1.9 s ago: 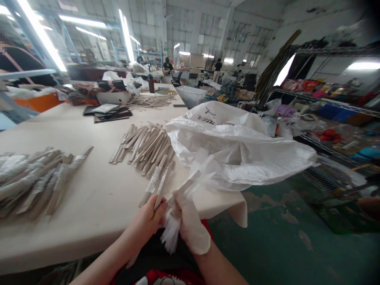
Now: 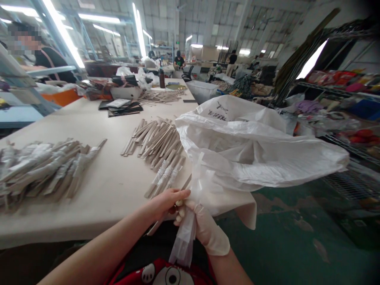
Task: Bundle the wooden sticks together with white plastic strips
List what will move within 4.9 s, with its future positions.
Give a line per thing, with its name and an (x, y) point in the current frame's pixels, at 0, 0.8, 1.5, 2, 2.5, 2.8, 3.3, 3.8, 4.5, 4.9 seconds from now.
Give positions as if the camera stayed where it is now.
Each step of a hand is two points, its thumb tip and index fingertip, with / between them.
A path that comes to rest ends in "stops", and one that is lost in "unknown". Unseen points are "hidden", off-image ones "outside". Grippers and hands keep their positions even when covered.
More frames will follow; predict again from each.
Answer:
bunch of white plastic strips: (191, 207) (192, 206) (212, 186) (212, 184) (204, 195) (199, 201) (195, 202) (210, 196) (205, 183) (195, 187)
flat beige stick: (171, 204) (178, 174) (179, 207) (179, 207) (179, 201) (176, 193) (179, 196) hidden hidden hidden
small bunch of plastic-wrapped sticks: (164, 175) (164, 175) (164, 175) (164, 175) (164, 175) (164, 175) (164, 175) (167, 171) (75, 166) (88, 163)
left hand: (190, 192)/(185, 202) (185, 181)/(181, 184) (181, 213)/(175, 228) (181, 211)/(176, 224) (178, 203)/(179, 205) (172, 200)/(172, 203) (172, 203)/(169, 213) (170, 186)/(163, 168) (81, 175)/(79, 165) (115, 171)/(112, 163)
right hand: (184, 200)/(180, 204) (185, 201)/(182, 203) (209, 176)/(205, 183) (208, 176)/(204, 181) unknown

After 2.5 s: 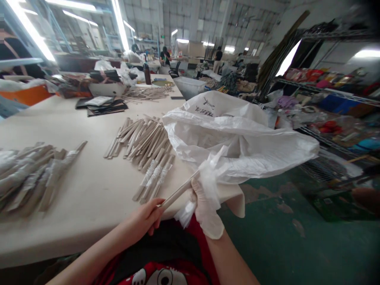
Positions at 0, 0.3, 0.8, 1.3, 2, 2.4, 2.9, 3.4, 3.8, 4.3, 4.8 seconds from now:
bunch of white plastic strips: (194, 193) (190, 199) (186, 201) (201, 193) (196, 180) (186, 186) (190, 189) (195, 193) (189, 198) (205, 189) (203, 189)
flat beige stick: (170, 201) (166, 194) (169, 196) hidden hidden hidden hidden hidden hidden hidden hidden
small bunch of plastic-wrapped sticks: (153, 176) (153, 176) (153, 176) (157, 172) (50, 173) (67, 169) stops
handful of flat beige sticks: hidden hidden hidden hidden hidden hidden hidden hidden (162, 155) (158, 142) (151, 147)
left hand: (168, 204)/(170, 205) (162, 201)/(163, 204) (162, 204)/(160, 214) (160, 187)/(152, 168) (58, 183)/(55, 172) (98, 175)/(94, 167) (180, 191)/(182, 191) (180, 178)/(177, 187) (183, 179)/(178, 186) (166, 153)/(163, 149) (158, 153)/(157, 151)

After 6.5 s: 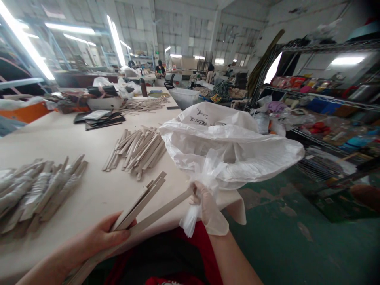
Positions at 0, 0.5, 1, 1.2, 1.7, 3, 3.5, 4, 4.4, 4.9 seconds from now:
bunch of white plastic strips: (203, 186) (203, 192) (206, 188) (207, 188) (195, 192) (183, 204) (183, 209) (187, 207) (189, 206) (198, 191)
handful of flat beige sticks: (123, 220) (125, 223) (121, 224) (120, 224) (133, 217) (146, 199) (163, 190) (170, 198) (157, 198) (146, 216)
flat beige stick: (148, 220) (153, 225) (150, 226) (149, 225) (157, 216) (146, 180) (141, 193) stops
left hand: (129, 233)/(134, 225) (126, 238)/(132, 228) (124, 235)/(128, 229) (121, 236)/(129, 228) (143, 225)/(143, 218) (158, 201)/(153, 202) (170, 198)/(169, 196) (174, 205)/(171, 204) (168, 199)/(164, 203) (157, 220)/(152, 228)
right hand: (195, 183)/(194, 187) (197, 182)/(198, 188) (198, 183)/(200, 188) (198, 184)/(199, 188) (180, 193)/(182, 199) (180, 194)/(175, 192) (179, 198)/(174, 202) unknown

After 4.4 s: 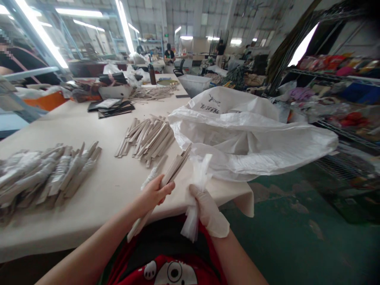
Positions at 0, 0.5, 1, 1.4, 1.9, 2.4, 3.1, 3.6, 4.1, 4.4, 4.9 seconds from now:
bunch of white plastic strips: (197, 194) (206, 180) (207, 177) (197, 190) (193, 188) (185, 198) (186, 198) (181, 209) (192, 196) (190, 196) (191, 192)
handful of flat beige sticks: (165, 184) (154, 201) (156, 201) (159, 202) (156, 201) (152, 196) (171, 189) (168, 181) (151, 198) (164, 195) (165, 189)
flat beige stick: hidden (167, 200) (151, 218) (167, 207) (172, 199) (167, 190) (164, 201) stops
left hand: (175, 185)/(171, 190) (165, 204)/(160, 211) (164, 204)/(159, 221) (173, 203)/(169, 205) (166, 207)/(160, 208) (162, 199)/(157, 204) (178, 196)/(176, 198) (176, 185)/(172, 188) (162, 194)/(163, 197) (177, 199)/(173, 197) (178, 189)/(173, 193)
right hand: (189, 186)/(186, 187) (200, 172)/(202, 176) (198, 174)/(200, 179) (186, 184)/(184, 185) (191, 177)/(191, 186) (184, 180)/(182, 187) (185, 184)/(181, 184) (172, 197)/(170, 201) (188, 181)/(189, 189) (185, 183)/(186, 190) (185, 184)/(184, 189)

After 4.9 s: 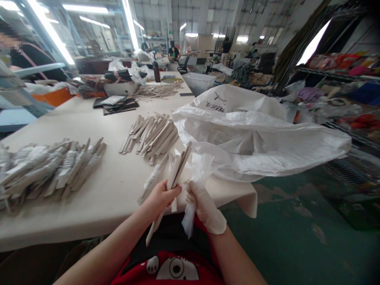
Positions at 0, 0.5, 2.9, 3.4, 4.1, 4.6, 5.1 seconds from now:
bunch of white plastic strips: (195, 190) (195, 191) (177, 189) (214, 156) (183, 186) (183, 194) (173, 200)
handful of flat beige sticks: (170, 186) (168, 186) (148, 193) (138, 197) (151, 202) stops
flat beige stick: hidden hidden (155, 200) (148, 202) (166, 192) stops
left hand: (182, 187)/(177, 191) (179, 186)/(175, 193) (163, 193)/(159, 196) (150, 197)/(147, 205) (161, 206)/(161, 198) (159, 205)/(160, 202) (159, 204)/(159, 199)
right hand: (190, 182)/(188, 187) (192, 178)/(193, 188) (169, 173)/(176, 182) (213, 140)/(212, 148) (181, 170)/(187, 180) (174, 181)/(179, 193) (173, 180)/(175, 189)

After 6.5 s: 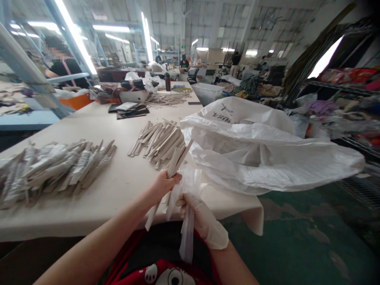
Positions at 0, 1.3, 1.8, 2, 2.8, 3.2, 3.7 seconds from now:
bunch of white plastic strips: (190, 207) (195, 198) (201, 183) (195, 187) (181, 202) (173, 211) (189, 203)
handful of flat beige sticks: (170, 174) (155, 189) (154, 207) (156, 203) (157, 199) (157, 197) (153, 190)
flat beige stick: hidden hidden (170, 206) (168, 203) (171, 193) (173, 190) (168, 177)
left hand: (181, 176)/(176, 181) (167, 184)/(168, 189) (167, 210)/(162, 217) (170, 203)/(166, 208) (166, 202)/(163, 205) (166, 202)/(163, 205) (163, 186)/(162, 190)
right hand: (185, 192)/(181, 197) (196, 177)/(198, 190) (197, 172)/(199, 182) (183, 182)/(187, 190) unknown

